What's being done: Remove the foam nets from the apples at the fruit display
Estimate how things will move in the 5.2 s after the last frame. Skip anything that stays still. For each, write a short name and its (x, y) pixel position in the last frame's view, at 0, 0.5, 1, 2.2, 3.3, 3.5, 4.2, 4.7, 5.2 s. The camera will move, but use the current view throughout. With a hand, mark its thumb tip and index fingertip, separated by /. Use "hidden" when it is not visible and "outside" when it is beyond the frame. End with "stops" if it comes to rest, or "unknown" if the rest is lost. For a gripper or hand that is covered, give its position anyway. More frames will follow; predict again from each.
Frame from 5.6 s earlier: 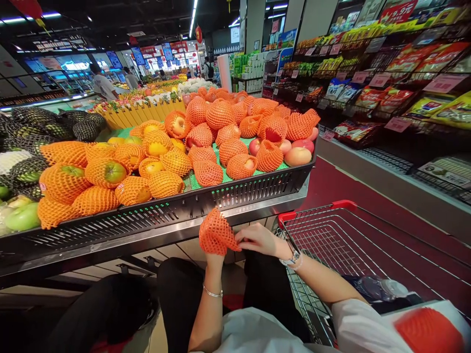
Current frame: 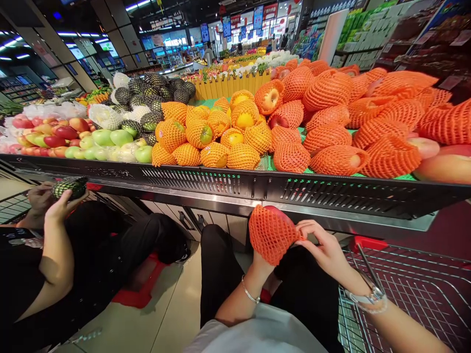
orange foam net: (271, 235) (284, 234) (284, 238) (318, 227) (290, 238) (296, 239) (297, 248) stops
red apple: (274, 229) (286, 228) (286, 234) (318, 227) (290, 238) (296, 239) (297, 248) stops
right hand: (295, 238)/(302, 242) (309, 224)/(313, 229) (312, 230)/(314, 230) (325, 240)/(330, 217) (300, 256)/(293, 236) (312, 249)/(315, 224) (318, 251)/(303, 238) (319, 252)/(308, 244) (317, 248)/(310, 246)

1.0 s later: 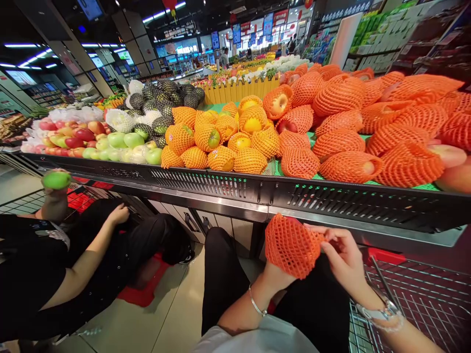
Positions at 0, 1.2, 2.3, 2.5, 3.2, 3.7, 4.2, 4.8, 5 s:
orange foam net: (292, 246) (328, 237) (298, 246) (304, 248) (305, 258) (305, 259) (305, 258) (305, 259) (298, 257)
red apple: (294, 242) (328, 237) (298, 246) (304, 248) (305, 258) (305, 259) (305, 258) (305, 259) (298, 257)
right hand: (322, 240)/(324, 240) (336, 251)/(343, 227) (309, 266)/(301, 244) (322, 260)/(325, 234) (328, 262)/(312, 248) (330, 263)/(317, 254) (328, 259)/(319, 256) (327, 254)/(321, 254) (318, 252)/(312, 249)

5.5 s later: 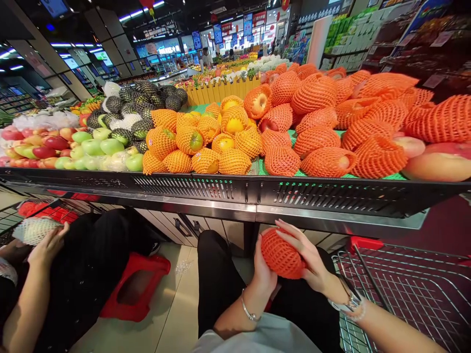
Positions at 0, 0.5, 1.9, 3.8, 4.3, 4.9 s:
orange foam net: (282, 253) (282, 246) (342, 165) (304, 135) stops
red apple: (282, 253) (282, 246) (342, 165) (302, 131) stops
left hand: (261, 235)/(274, 232) (260, 231)/(275, 231) (242, 227)/(246, 219) (247, 214)/(252, 213) (234, 215)/(241, 214) (299, 265)/(287, 235)
right hand: (302, 267)/(276, 234) (299, 256)/(289, 222) (315, 181)/(354, 142) unknown

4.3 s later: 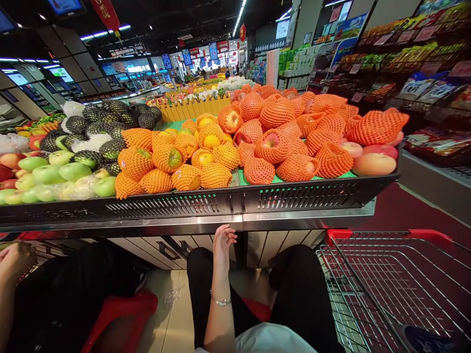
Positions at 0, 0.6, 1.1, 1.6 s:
orange foam net: hidden (294, 237) (277, 244) (280, 256)
left hand: (222, 230)/(229, 227) (291, 271)/(275, 242) (262, 254)/(264, 245) (253, 259)/(264, 251)

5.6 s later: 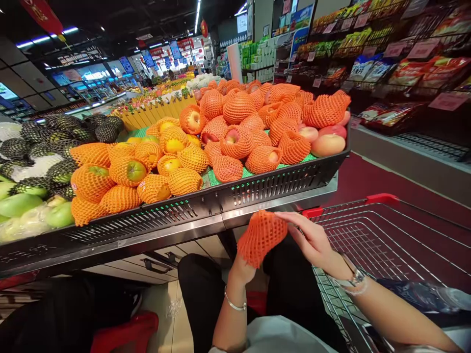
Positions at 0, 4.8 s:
orange foam net: (261, 236) (237, 243)
yellow-pink fruit: (328, 145) (238, 236)
right hand: (290, 226)/(276, 216) (273, 245)/(262, 211)

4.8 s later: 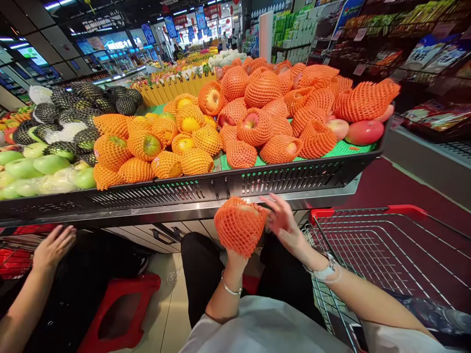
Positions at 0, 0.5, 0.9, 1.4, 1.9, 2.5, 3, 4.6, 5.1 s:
orange foam net: (240, 227) (260, 218) (290, 196) (246, 227) (250, 238) (224, 219) (227, 220) (305, 106) (305, 106)
yellow-pink fruit: (242, 222) (265, 216) (293, 196) (248, 226) (250, 238) (226, 219) (229, 221) (303, 103) (303, 103)
right hand: (276, 234)/(269, 201) (275, 217)/(270, 196) (302, 201)/(302, 183) (254, 250)/(262, 209) (261, 240)/(244, 234) (225, 222)/(219, 209) (223, 238)/(224, 207) (368, 174)/(363, 173) unknown

